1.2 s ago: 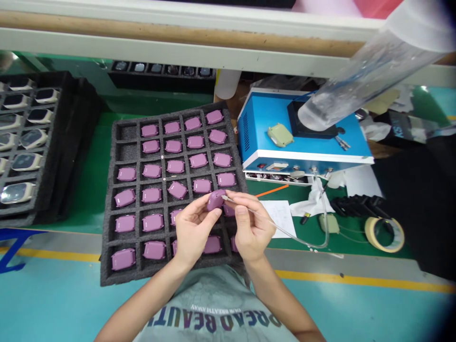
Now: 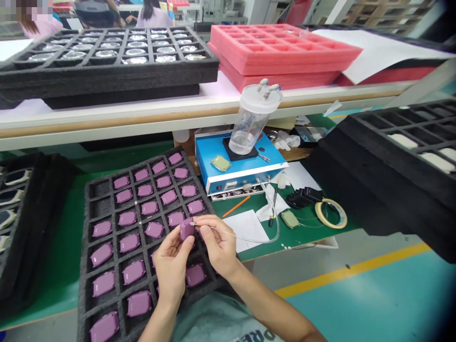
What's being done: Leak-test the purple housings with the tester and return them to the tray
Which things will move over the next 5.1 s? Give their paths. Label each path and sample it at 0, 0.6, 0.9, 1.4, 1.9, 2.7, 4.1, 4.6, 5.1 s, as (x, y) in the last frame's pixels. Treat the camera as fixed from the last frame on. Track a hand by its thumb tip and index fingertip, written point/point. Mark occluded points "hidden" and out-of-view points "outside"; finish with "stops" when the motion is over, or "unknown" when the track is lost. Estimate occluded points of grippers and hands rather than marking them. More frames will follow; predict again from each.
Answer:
purple watch housing: (187, 228) (187, 228) (187, 228) (188, 228) (187, 228) (102, 217) (105, 213) stops
clear tester hose with metal nozzle: (242, 239) (244, 238) (244, 238) (244, 237) (244, 238) (249, 257) (209, 246) (244, 248) (237, 232)
left hand: (193, 235)/(184, 224) (192, 234)/(182, 223) (193, 235)/(182, 223) (192, 235)/(182, 224) (193, 236)/(183, 224) (100, 218)/(103, 213) outside unknown
right hand: (203, 228)/(195, 225) (203, 227)/(196, 225) (203, 226)/(197, 224) (204, 226)/(196, 224) (204, 226)/(196, 224) (204, 244)/(200, 239) (191, 248)/(197, 240) (196, 240)/(195, 236) (192, 227)/(185, 229)

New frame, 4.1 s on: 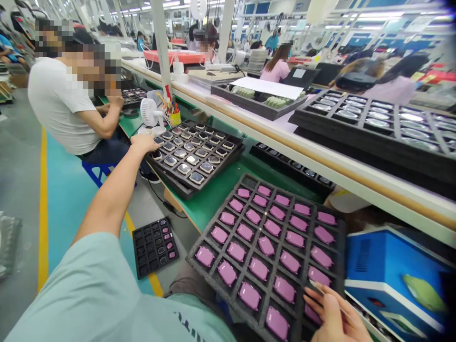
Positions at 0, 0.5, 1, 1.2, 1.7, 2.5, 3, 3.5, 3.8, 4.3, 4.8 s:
purple watch housing: hidden hidden hidden (323, 262) (299, 271) (312, 264) (308, 265) stops
clear tester hose with metal nozzle: (349, 318) outside outside outside outside outside outside outside stops
right hand: (326, 292)/(325, 291) (338, 295)/(324, 285) (352, 284)/(335, 274) (359, 299)/(340, 286) (356, 311)/(346, 305) (344, 298)/(338, 287) stops

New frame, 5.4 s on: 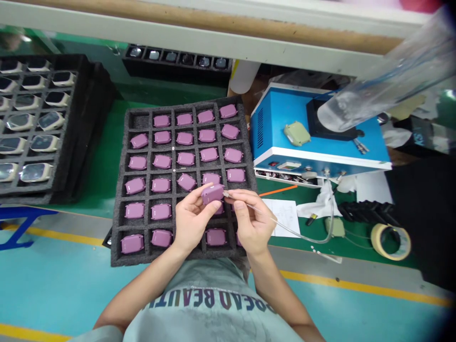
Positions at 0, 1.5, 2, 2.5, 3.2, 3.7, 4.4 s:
purple watch housing: (213, 194) (209, 187) (209, 187) (209, 187) (209, 187) (210, 188) (139, 156)
clear tester hose with metal nozzle: (283, 226) (290, 221) (291, 219) (292, 220) (291, 220) (291, 220) (292, 239)
left hand: (222, 202)/(214, 183) (218, 191)/(206, 176) (219, 190)/(205, 174) (219, 191)/(206, 176) (219, 191)/(206, 176) (220, 192)/(206, 177) (143, 157)/(138, 144)
right hand: (237, 203)/(232, 198) (238, 193)/(230, 189) (240, 192)/(232, 188) (240, 192)/(231, 188) (238, 192)/(231, 188) (237, 192)/(230, 188) (236, 209)/(230, 206)

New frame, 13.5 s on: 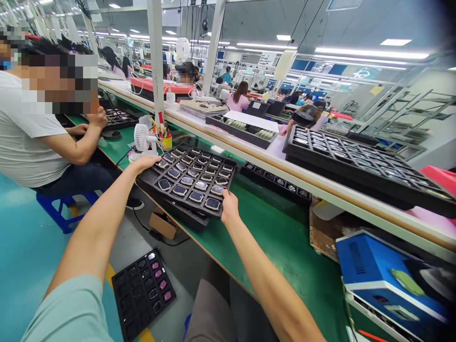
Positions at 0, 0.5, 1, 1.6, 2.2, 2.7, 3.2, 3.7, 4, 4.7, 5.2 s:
black foam tray of beige watch housings: (190, 177) (211, 186) (269, 225) (268, 234) (267, 233) (267, 234) (274, 237) (274, 240) (276, 241) (293, 235) (293, 235)
beige watch housing: (212, 203) (212, 203) (212, 203) (212, 203) (212, 203) (212, 203) (212, 203) (212, 203) (212, 203) (212, 203) (318, 289)
right hand: (222, 187)/(221, 190) (263, 211)/(256, 205) (354, 274)/(336, 258) (341, 289)/(340, 272) (306, 259)/(313, 243) (303, 249)/(309, 237) (299, 315)/(296, 282) (249, 307)/(250, 271) (243, 306)/(244, 269) outside outside

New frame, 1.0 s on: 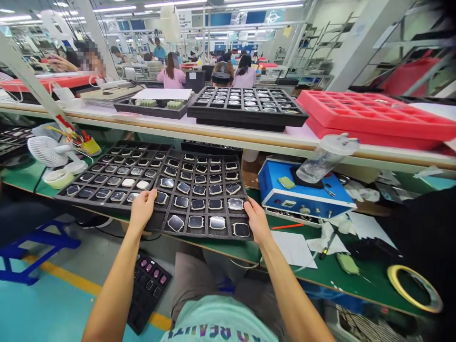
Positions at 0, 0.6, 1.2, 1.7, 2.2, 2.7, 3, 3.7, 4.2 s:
black foam tray of beige watch housings: (199, 192) (205, 199) (205, 198) (207, 199) (208, 199) (208, 202) (206, 202) (211, 192) (211, 192)
beige watch housing: (241, 229) (241, 229) (241, 229) (241, 229) (241, 229) (241, 229) (241, 229) (241, 229) (252, 221)
left hand: (155, 190)/(155, 199) (173, 200)/(165, 198) (186, 205)/(176, 196) (185, 206)/(176, 197) (172, 205)/(171, 195) (154, 205)/(161, 196) (152, 206)/(159, 198) (193, 211)/(191, 202) (250, 226)/(246, 217)
right hand: (244, 201)/(240, 195) (247, 214)/(249, 202) (228, 205)/(234, 190) (227, 198)/(233, 187) (223, 247)/(221, 225) (187, 261)/(186, 235) (180, 263)/(179, 237) (281, 241)/(284, 228) (309, 238)/(306, 231)

